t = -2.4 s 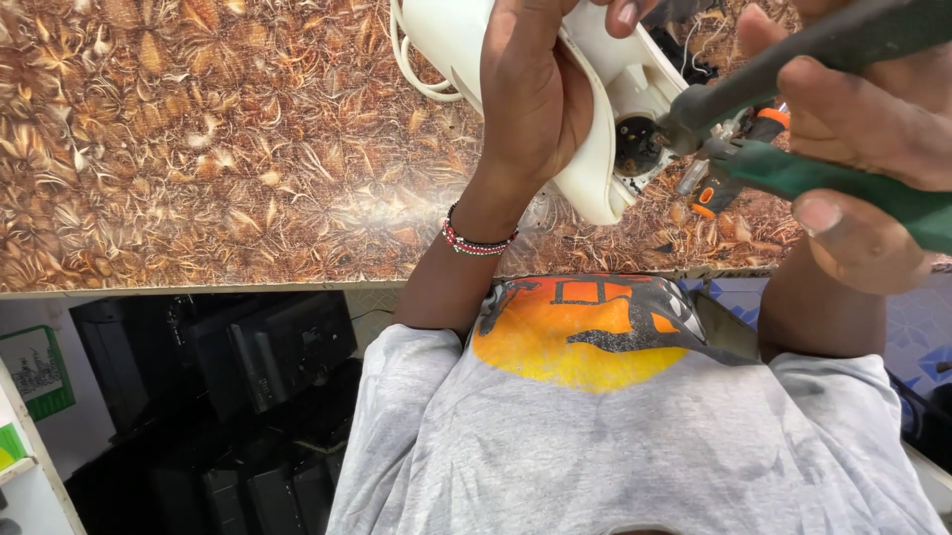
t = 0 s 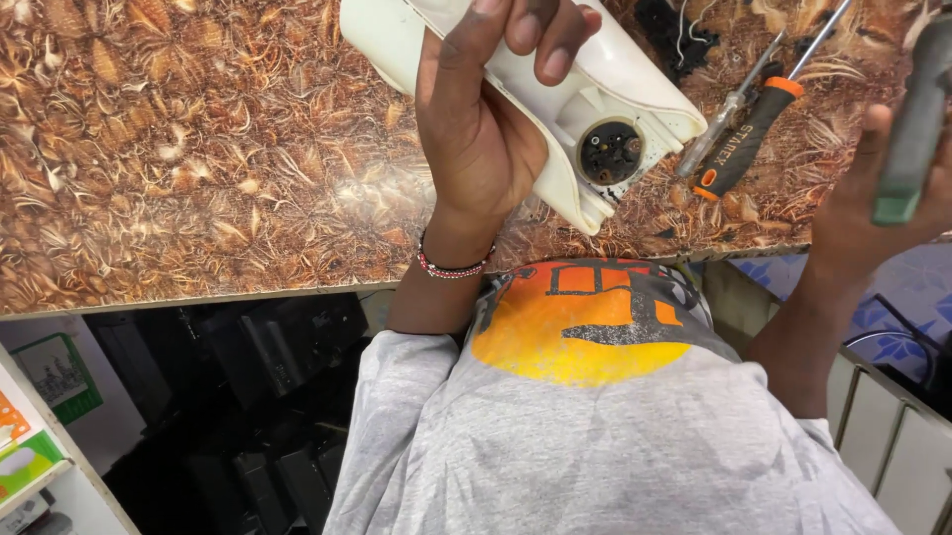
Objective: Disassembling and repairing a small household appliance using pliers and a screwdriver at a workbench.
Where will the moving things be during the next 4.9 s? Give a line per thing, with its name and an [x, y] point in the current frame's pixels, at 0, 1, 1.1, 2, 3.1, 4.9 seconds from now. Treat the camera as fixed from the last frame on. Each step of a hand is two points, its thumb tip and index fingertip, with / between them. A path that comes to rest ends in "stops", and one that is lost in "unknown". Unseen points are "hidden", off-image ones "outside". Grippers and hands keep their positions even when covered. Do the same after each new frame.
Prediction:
white plastic appliance housing: [543, 86] [517, 95] [517, 95] [510, 95] [502, 85] [551, 88]
green-handled pliers: hidden [874, 69] [874, 69] [874, 69] [874, 69] [940, 82]
left hand: outside/[504, 33] [501, 9]/[491, 22] [503, 8]/[491, 20] outside/[495, 44] outside outside/[510, 20]

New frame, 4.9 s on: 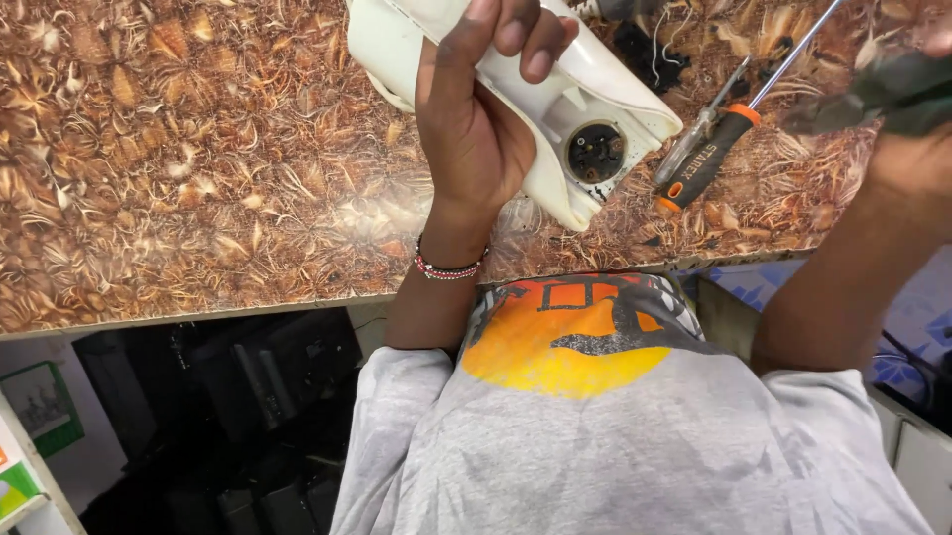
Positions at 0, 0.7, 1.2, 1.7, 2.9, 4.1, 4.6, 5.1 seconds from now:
white plastic appliance housing: [528, 89] [506, 95] [505, 94] [504, 96] [513, 85] [518, 84] [508, 96] [511, 92]
green-handled pliers: [885, 95] [749, 139] [740, 126] [730, 112] hidden [723, 104] [771, 121] [731, 105]
left hand: [486, 3]/[490, 32] [485, 11]/[481, 39] [487, 12]/[486, 43] [483, 11]/[491, 45] outside/[494, 11] outside/[506, 18] [503, 1]/[494, 28] outside/[515, 40]
right hand: [916, 127]/[904, 83] [749, 200]/[748, 156] [751, 191]/[738, 138] [746, 116]/[742, 143] unknown

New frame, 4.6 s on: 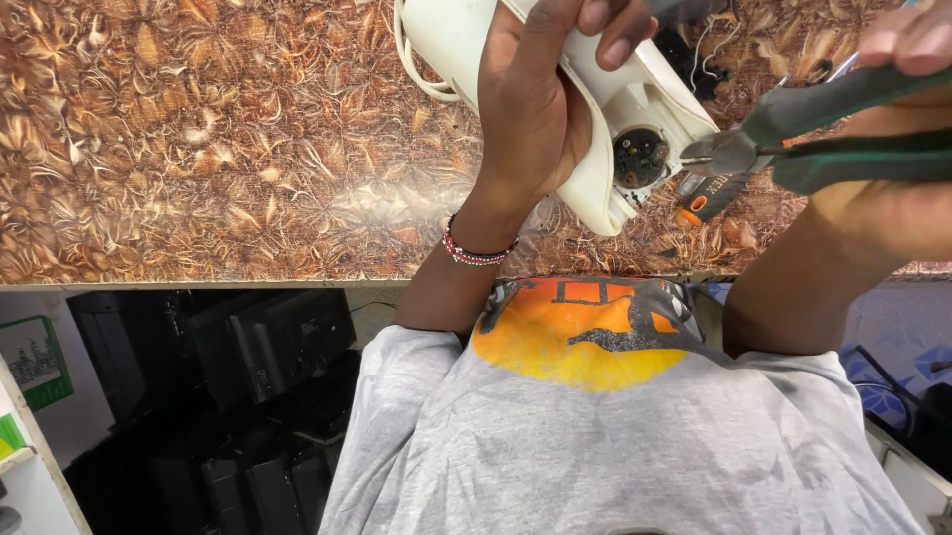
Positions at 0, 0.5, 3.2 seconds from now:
green-handled pliers: [826, 137] [796, 116] [752, 146]
left hand: outside/[566, 11] outside/[586, 26] outside/[594, 25]
right hand: outside/[927, 68] [886, 148]/[847, 140] [834, 97]/[797, 128]

